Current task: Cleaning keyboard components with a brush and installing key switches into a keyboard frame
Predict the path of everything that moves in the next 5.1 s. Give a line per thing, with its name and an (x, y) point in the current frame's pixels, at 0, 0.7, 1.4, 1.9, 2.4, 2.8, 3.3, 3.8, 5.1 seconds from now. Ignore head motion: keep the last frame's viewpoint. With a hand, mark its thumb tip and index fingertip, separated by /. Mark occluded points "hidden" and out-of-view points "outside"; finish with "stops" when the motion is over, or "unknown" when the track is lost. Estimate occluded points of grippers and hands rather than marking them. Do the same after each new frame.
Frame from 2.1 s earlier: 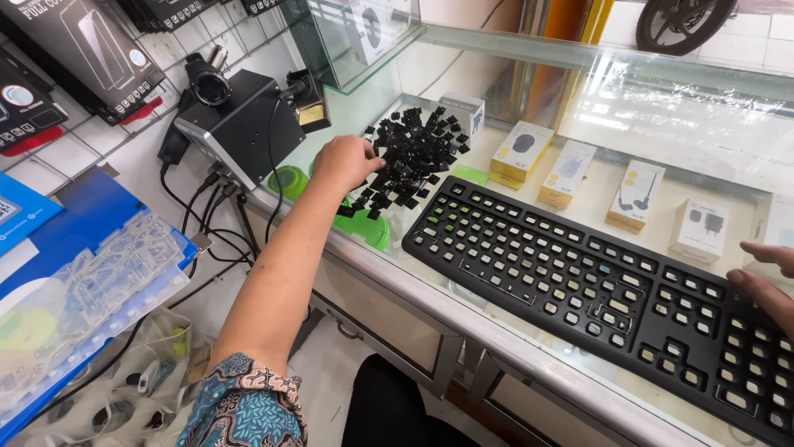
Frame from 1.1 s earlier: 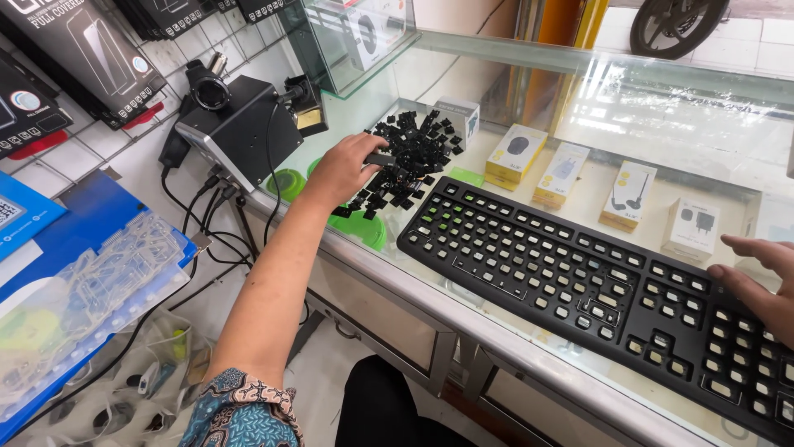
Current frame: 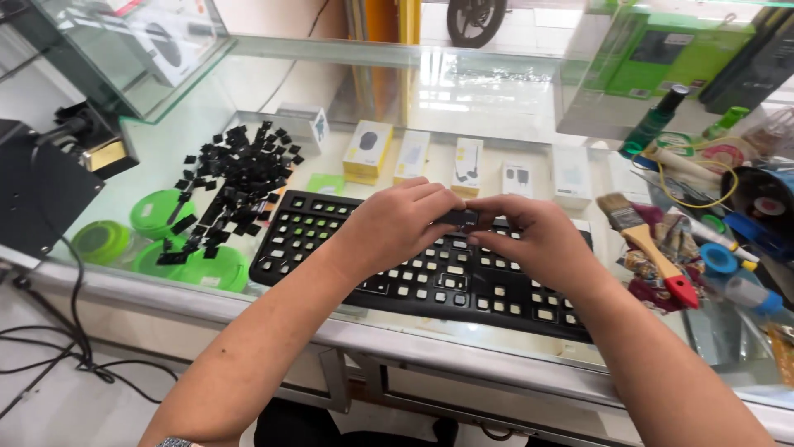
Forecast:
long black keycap: (457, 219) (473, 230) (484, 219) (488, 190) (484, 209) (471, 215) (449, 231) (271, 249) (262, 249)
left hand: (455, 226)/(457, 207) (480, 239)/(478, 223) (497, 234)/(500, 214) (459, 205)/(460, 195) (473, 206)/(480, 203) (449, 228)/(461, 192) (445, 240)/(447, 217) (275, 259)/(278, 238) (262, 252)/(271, 245)
right hand: (473, 239)/(467, 206) (525, 176)/(525, 208) (501, 221)/(491, 221) (497, 210)/(482, 209) (481, 226)/(485, 223) (482, 225)/(488, 205) (463, 240)/(465, 220) (453, 328)/(449, 219) (380, 276)/(372, 242)

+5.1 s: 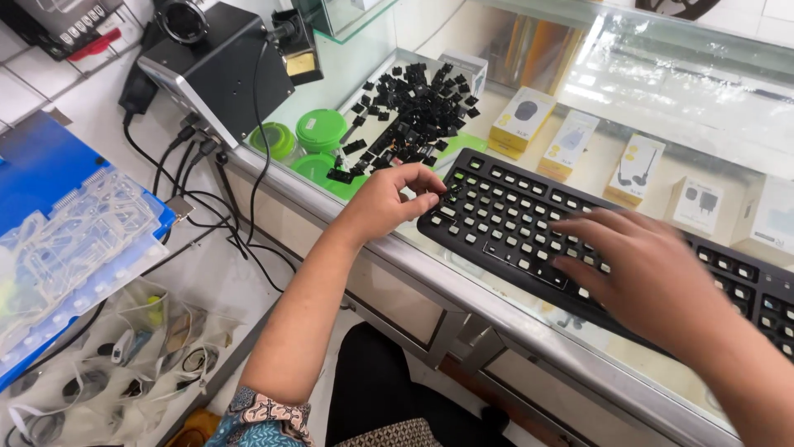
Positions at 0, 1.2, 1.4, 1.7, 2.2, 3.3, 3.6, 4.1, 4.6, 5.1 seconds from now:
long black keycap: (433, 195) (446, 205) (446, 197) (438, 196) (442, 199) (438, 193) (437, 187) (443, 203) stops
left hand: (433, 198)/(441, 193) (433, 216)/(445, 198) (438, 198)/(446, 190) (434, 197)/(441, 188) (434, 197)/(442, 190) (432, 190)/(438, 184) (428, 185)/(435, 177) (434, 201)/(443, 190) (430, 199)/(443, 196) (431, 201)/(440, 200)
right hand: (554, 263)/(552, 224) (462, 214)/(468, 199) (462, 211)/(467, 192) (460, 220)/(465, 191) (460, 215)/(458, 193) (475, 224)/(459, 215) (469, 223)/(458, 216) (460, 225)/(457, 221) stops

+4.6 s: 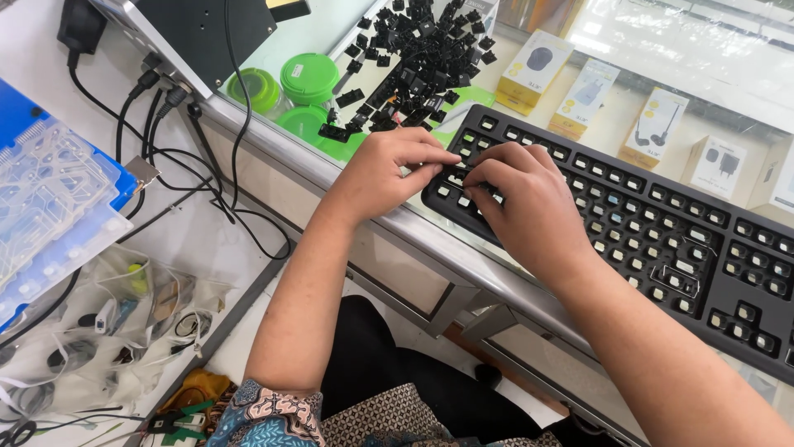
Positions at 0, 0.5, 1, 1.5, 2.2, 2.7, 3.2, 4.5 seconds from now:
left hand: (443, 163)/(459, 159) (443, 165)/(455, 164) (443, 165)/(455, 166) (443, 163)/(455, 162) (444, 163)/(457, 163) (442, 169)/(454, 171) stops

